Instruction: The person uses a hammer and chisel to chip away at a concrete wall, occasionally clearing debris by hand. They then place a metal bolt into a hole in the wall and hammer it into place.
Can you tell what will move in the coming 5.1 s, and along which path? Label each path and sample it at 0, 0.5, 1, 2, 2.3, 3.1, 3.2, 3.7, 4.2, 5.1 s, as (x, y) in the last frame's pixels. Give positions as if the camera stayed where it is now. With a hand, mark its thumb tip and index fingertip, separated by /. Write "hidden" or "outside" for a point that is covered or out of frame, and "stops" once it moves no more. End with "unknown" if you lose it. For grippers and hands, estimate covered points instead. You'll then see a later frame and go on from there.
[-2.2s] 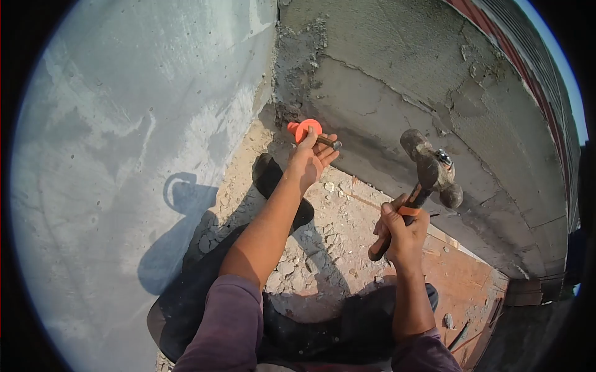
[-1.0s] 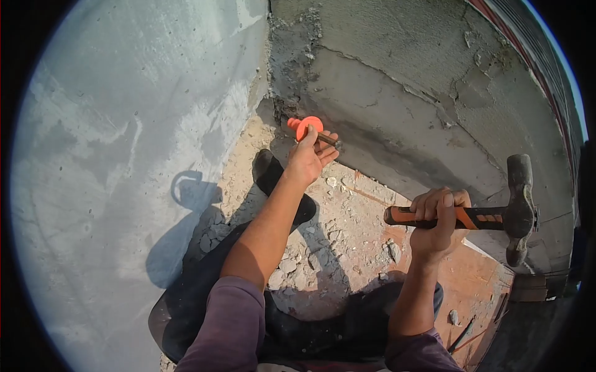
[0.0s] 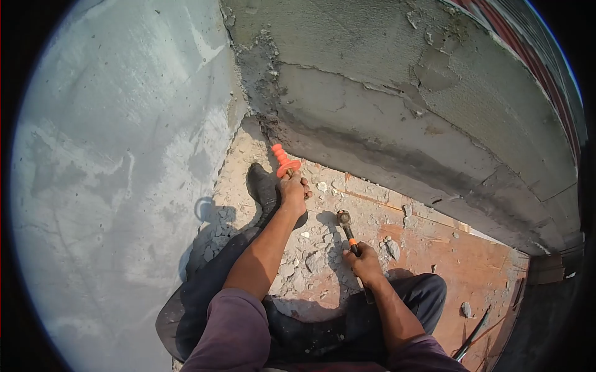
chisel with orange hand guard: (288, 167) (285, 167) (282, 183) (268, 166) (262, 174) (263, 163) (261, 159) (249, 136) (249, 115) (249, 106)
ball-peen hammer with orange and black handle: (355, 247) (355, 247) (350, 249) (350, 248) (350, 248) (351, 248) (351, 247) (350, 248) (350, 248) (349, 155)
left hand: (298, 170)/(300, 172) (288, 173)/(296, 172) (283, 186)/(291, 189) (265, 173)/(278, 173) (259, 180)/(271, 181) (260, 170)/(273, 171) (258, 165)/(272, 166) (234, 113)/(244, 130) (243, 110)/(243, 105) (245, 101)/(244, 98)
right hand: (346, 253)/(351, 254) (345, 250)/(352, 250) (343, 252)/(350, 252) (342, 252)/(350, 252) (342, 253)/(350, 252) (342, 252)/(350, 252) (342, 252)/(350, 252) (342, 252)/(350, 251) (342, 253)/(350, 251) (325, 164)/(336, 157)

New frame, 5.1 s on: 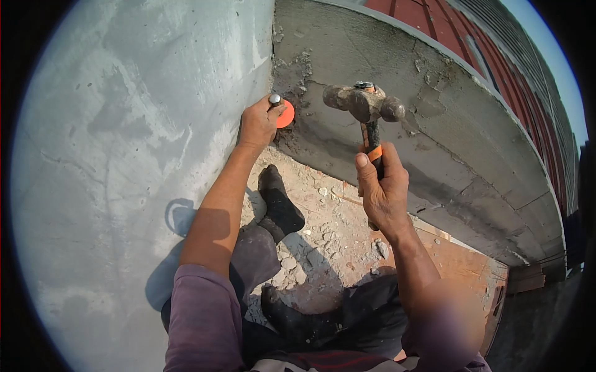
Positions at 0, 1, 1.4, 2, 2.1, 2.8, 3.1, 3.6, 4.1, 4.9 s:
chisel with orange hand guard: (282, 113) (282, 115) (280, 113) (281, 112) (280, 112) (280, 112) (281, 115) (272, 143) (273, 151) (278, 160)
ball-peen hammer with orange and black handle: (373, 153) (317, 126) (450, 24) (315, 88) (311, 116) (341, 157) (353, 249) (356, 254) stops
left hand: (281, 107)/(278, 105) (279, 107)/(274, 103) (280, 104)/(274, 102) (279, 105)/(272, 100) (281, 100)/(274, 95) (281, 101)/(269, 97) (271, 80)/(275, 101) (250, 135)/(264, 149) (269, 161)/(268, 153) (270, 173)/(268, 166)
right hand: (359, 157)/(363, 155) (309, 133)/(325, 133) (324, 49)/(341, 38) (302, 95)/(315, 96) (297, 122)/(310, 128) (327, 164)/(339, 171) (344, 250)/(346, 253) stops

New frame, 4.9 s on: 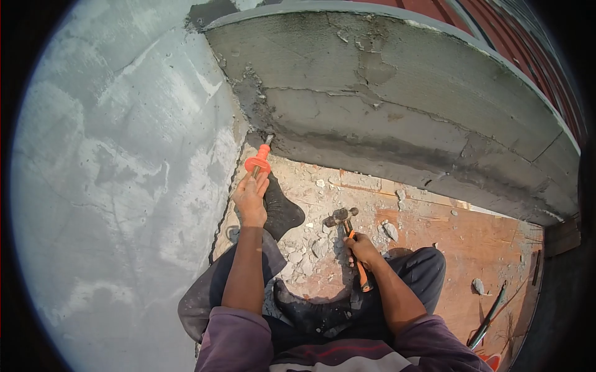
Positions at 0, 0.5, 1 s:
chisel with orange hand guard: (258, 166) (256, 165) (250, 152)
left hand: (251, 178)/(252, 172) (248, 177)/(250, 171) (248, 157)/(249, 151)

